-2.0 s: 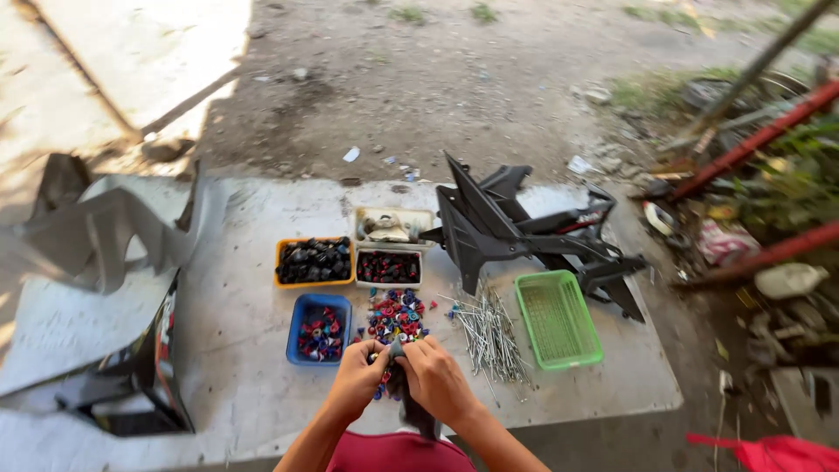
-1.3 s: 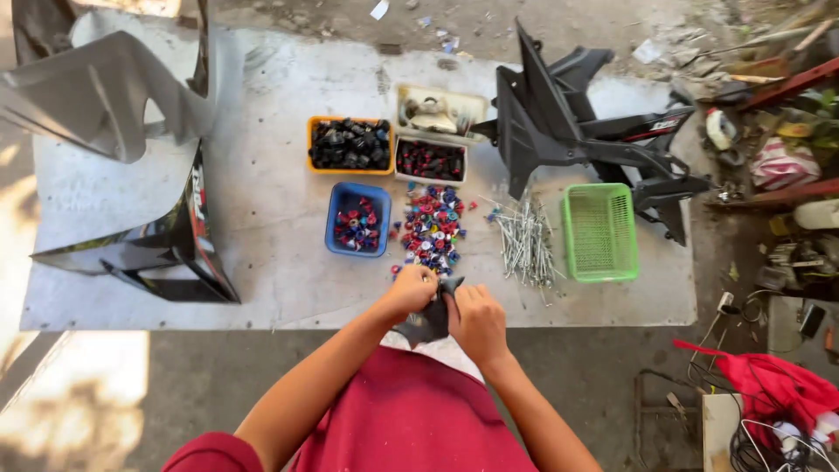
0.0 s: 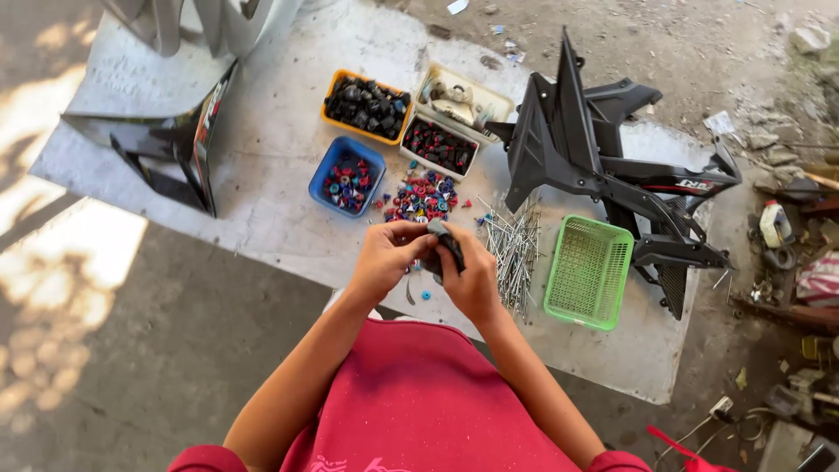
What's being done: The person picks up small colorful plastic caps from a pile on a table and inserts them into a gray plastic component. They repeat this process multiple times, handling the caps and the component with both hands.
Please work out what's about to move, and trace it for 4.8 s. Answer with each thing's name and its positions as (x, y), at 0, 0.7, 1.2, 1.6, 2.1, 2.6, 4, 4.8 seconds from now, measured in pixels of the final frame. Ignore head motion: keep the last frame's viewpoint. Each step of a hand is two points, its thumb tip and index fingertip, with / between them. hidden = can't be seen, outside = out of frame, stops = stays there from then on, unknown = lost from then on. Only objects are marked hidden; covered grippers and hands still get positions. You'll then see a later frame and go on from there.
gray-blue cloth rag: (442, 249) (401, 285) (421, 275) (458, 270) (526, 286) (485, 278) (401, 295) (439, 297)
left hand: (435, 237)/(432, 225) (394, 221)/(394, 226) (414, 250)/(420, 246) (438, 257)/(444, 241) (479, 266)/(479, 268) (455, 261)/(454, 261) (382, 216)/(384, 213) (415, 214)/(393, 193)
right hand: (437, 245)/(439, 223) (436, 251)/(426, 257) (438, 254)/(458, 243) (467, 269)/(468, 254) (517, 285)/(523, 282) (484, 274)/(483, 272) (416, 283)/(416, 281) (448, 293)/(448, 291)

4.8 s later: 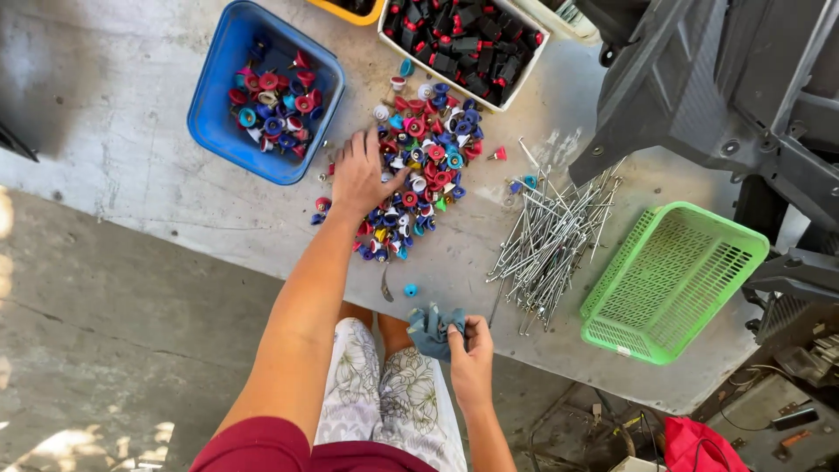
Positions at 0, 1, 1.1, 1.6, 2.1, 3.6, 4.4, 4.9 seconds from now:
gray-blue cloth rag: (435, 330) (393, 360) (382, 369) outside outside outside outside outside
handful of colorful plastic caps: hidden (398, 220) (405, 240) (402, 334) outside outside hidden hidden
left hand: (409, 165)/(373, 121) (394, 190)/(434, 173) (397, 201)/(444, 188) (405, 279)/(425, 301) outside/(502, 461) outside (511, 437)/outside outside
right hand: (450, 327)/(450, 322) (421, 353)/(422, 351) (413, 359)/(415, 358) (427, 458)/(456, 450) outside outside outside outside

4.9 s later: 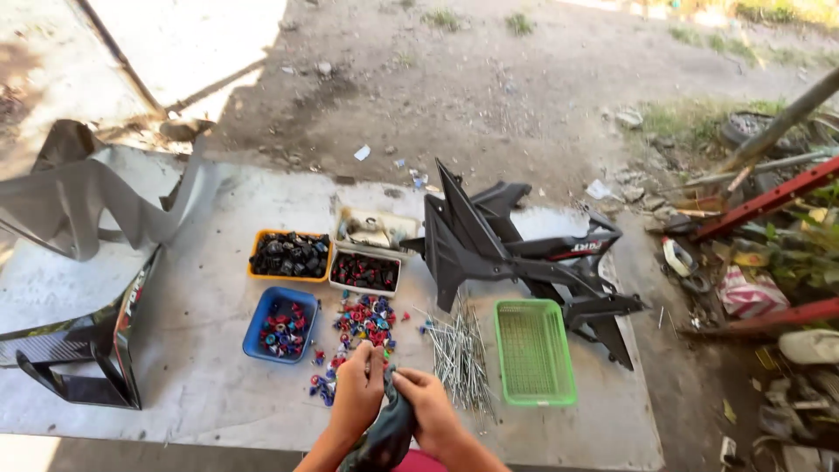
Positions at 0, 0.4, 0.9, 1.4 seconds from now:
gray-blue cloth rag: (384, 430) (383, 372) (340, 402) (393, 429)
left hand: (379, 356)/(379, 365) (368, 344)/(379, 358) (365, 336)/(363, 346) (412, 390)/(410, 396)
right hand: (394, 380)/(385, 375) (383, 359)/(382, 354) (371, 362)/(366, 357) (420, 408)/(415, 396)

